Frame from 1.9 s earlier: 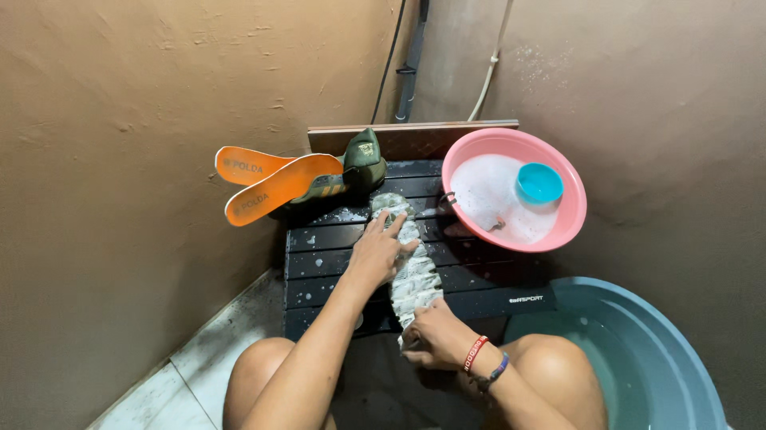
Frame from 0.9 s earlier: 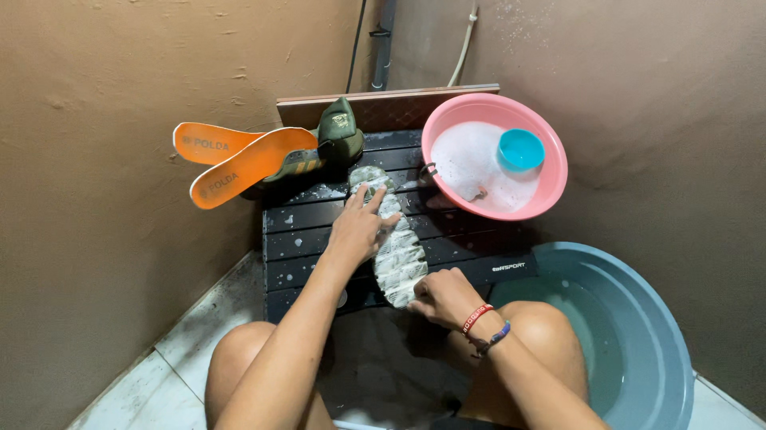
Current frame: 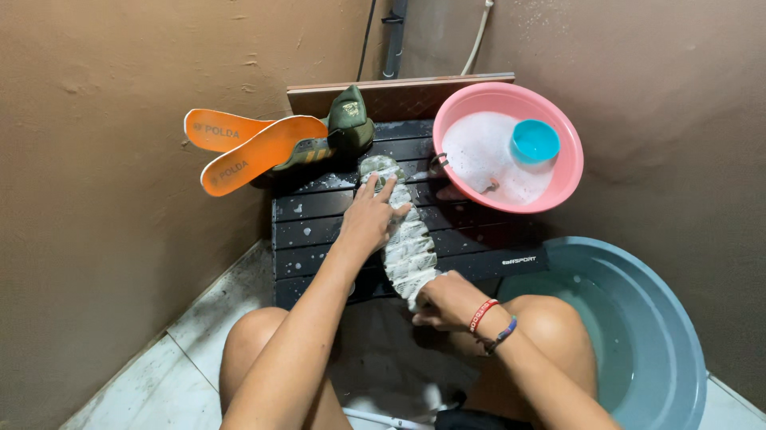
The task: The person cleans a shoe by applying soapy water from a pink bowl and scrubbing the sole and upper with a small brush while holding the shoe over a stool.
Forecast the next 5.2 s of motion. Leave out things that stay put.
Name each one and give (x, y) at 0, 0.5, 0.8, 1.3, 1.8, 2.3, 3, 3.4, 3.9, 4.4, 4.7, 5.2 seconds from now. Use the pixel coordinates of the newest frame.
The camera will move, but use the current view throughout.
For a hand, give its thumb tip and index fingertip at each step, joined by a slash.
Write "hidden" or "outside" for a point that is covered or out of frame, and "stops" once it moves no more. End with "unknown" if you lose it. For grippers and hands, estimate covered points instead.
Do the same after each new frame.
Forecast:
small light blue scrub brush: (421, 305) (413, 288) (410, 290) (436, 260) (411, 289) (442, 264) (396, 286) (398, 295) (431, 261) (410, 270) (416, 264) (429, 259)
left hand: (389, 227)/(408, 209) (387, 229)/(407, 211) (385, 228)/(407, 211) (387, 227)/(406, 210) (393, 226)/(405, 209) (401, 245)/(429, 219) (387, 247)/(426, 223) stops
right hand: (417, 318)/(424, 312) (409, 291)/(423, 292) (399, 298)/(417, 300) (427, 260)/(439, 265) (406, 307)/(418, 289) (428, 265)/(446, 257) (386, 298)/(400, 284) (383, 305)/(406, 303) (419, 268)/(436, 271) (401, 281)/(416, 280) (408, 274)/(421, 274) (419, 267)/(435, 270)

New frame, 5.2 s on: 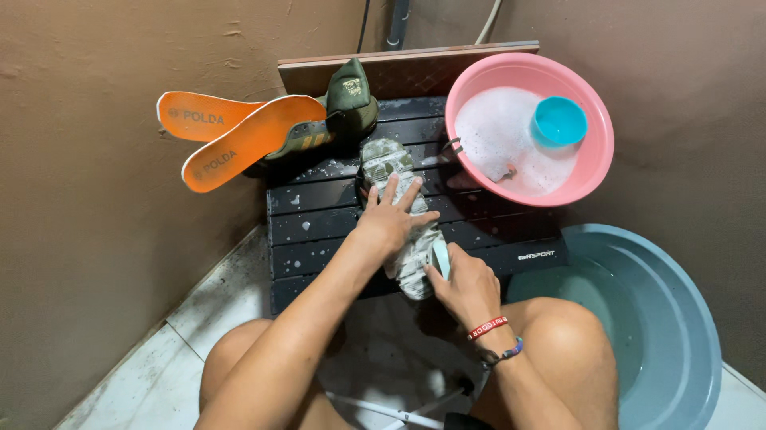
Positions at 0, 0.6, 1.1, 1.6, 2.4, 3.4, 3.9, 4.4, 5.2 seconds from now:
small light blue scrub brush: (440, 259) (411, 281) (415, 273) (444, 254) (431, 262) (423, 262) (429, 258) (387, 286) (421, 266)
left hand: (390, 243)/(438, 221) (399, 239)/(433, 217) (400, 241)/(431, 219) (403, 229)/(433, 218) (400, 236)/(431, 217) (407, 237)/(420, 172) (409, 222)/(419, 173) (400, 228)/(418, 188) (400, 231)/(418, 185)
right hand: (430, 269)/(447, 271) (400, 293)/(420, 291) (402, 283)/(418, 277) (433, 266)/(451, 265) (421, 273)/(439, 272) (414, 272)/(431, 274) (419, 269)/(436, 271) (381, 302)/(402, 295) (411, 276)/(429, 273)

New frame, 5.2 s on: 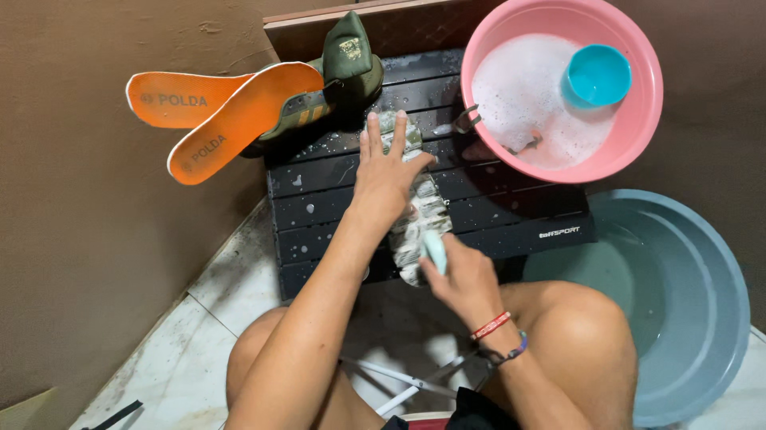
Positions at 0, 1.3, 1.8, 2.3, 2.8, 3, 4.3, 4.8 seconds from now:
small light blue scrub brush: (433, 251) (473, 238) (422, 262) (436, 248) (463, 243) (419, 282) (429, 249) (446, 213)
left hand: (410, 213)/(429, 161) (418, 213)/(431, 160) (418, 213)/(431, 160) (417, 214)/(431, 161) (417, 213)/(431, 161) (417, 213)/(431, 159) (417, 212)/(429, 160) (415, 198)/(432, 160)
right hand: (423, 262)/(442, 259) (464, 247)/(480, 249) (412, 277)/(430, 270) (427, 262)/(444, 255) (453, 250)/(468, 255) (413, 295)/(431, 292) (428, 267)/(438, 259) (440, 226)/(453, 221)

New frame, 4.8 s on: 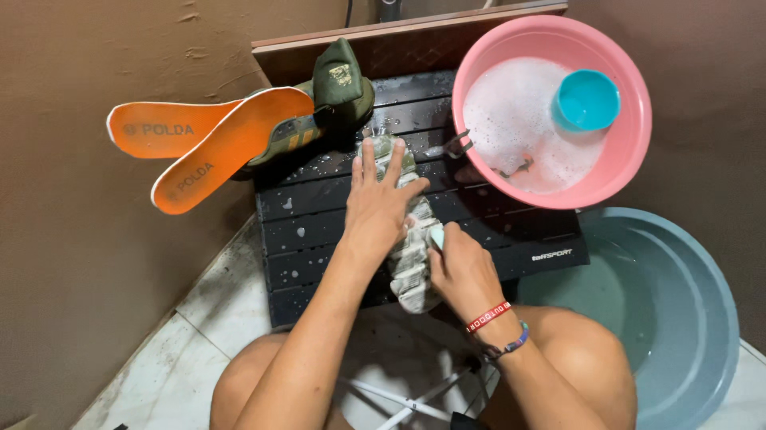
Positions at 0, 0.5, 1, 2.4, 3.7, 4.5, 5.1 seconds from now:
small light blue scrub brush: (438, 239) (390, 274) (408, 254) (418, 232) (444, 238) (422, 227) (442, 218)
left hand: (407, 223)/(424, 184) (403, 222)/(421, 185) (404, 224)/(417, 158) (395, 206)/(402, 149) stops
right hand: (432, 252)/(444, 247) (394, 287)/(398, 277) (388, 284)/(397, 287) (391, 264)/(400, 266) (432, 248)/(439, 250) (393, 251)/(398, 253) (423, 230)/(431, 223)

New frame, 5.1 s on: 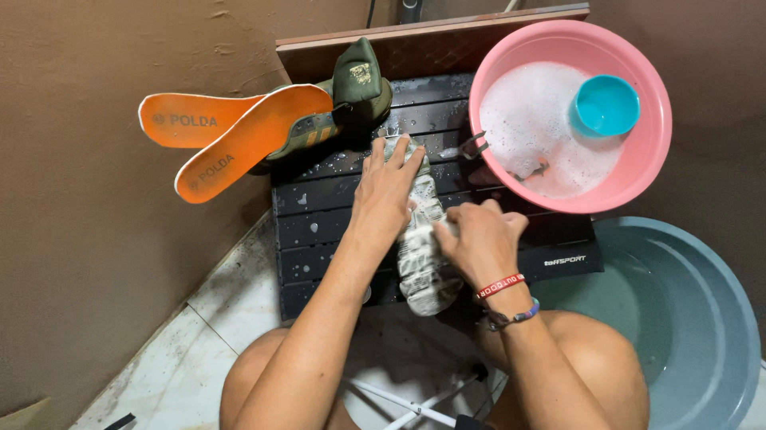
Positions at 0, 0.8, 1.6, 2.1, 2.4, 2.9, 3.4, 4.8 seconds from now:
small light blue scrub brush: (456, 219) (429, 218) (411, 212) (447, 202) (434, 209) (407, 224) (421, 213) (440, 195)
left hand: (406, 208)/(419, 153) (420, 181)/(421, 150) (411, 192)/(423, 158) (407, 185)/(424, 159) stops
right hand: (437, 229)/(445, 224) (400, 237)/(412, 243) (394, 239)/(408, 234) (427, 219)/(444, 220) (417, 220)/(432, 222) (382, 253)/(392, 247) (404, 227)/(414, 228) (422, 209)/(431, 211)

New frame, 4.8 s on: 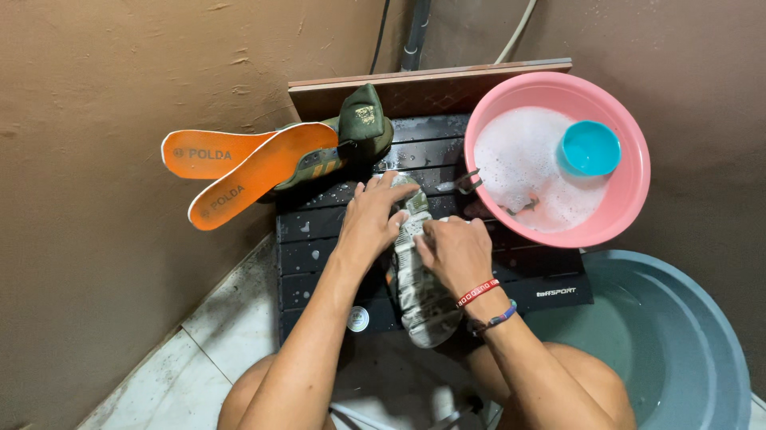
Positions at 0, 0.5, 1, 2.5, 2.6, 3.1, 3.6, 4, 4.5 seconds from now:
small light blue scrub brush: (436, 227) (408, 234) (421, 217) (415, 222) (417, 222) (415, 222) (388, 230) (397, 221) (400, 203)
left hand: (404, 215)/(419, 191) (403, 214)/(418, 190) (396, 208)/(414, 191) (386, 204)/(414, 188) (384, 208)/(410, 187) (388, 251)/(396, 176) (380, 248)/(396, 177) (385, 244)/(397, 179) (389, 251)/(398, 182)
right hand: (418, 241)/(427, 243) (379, 274)/(388, 274) (407, 236)/(415, 236) (400, 228)/(416, 227) (405, 226)/(418, 227) (399, 229)/(413, 224) (378, 241)/(390, 238) (384, 231)/(393, 229) (393, 214)/(401, 212)

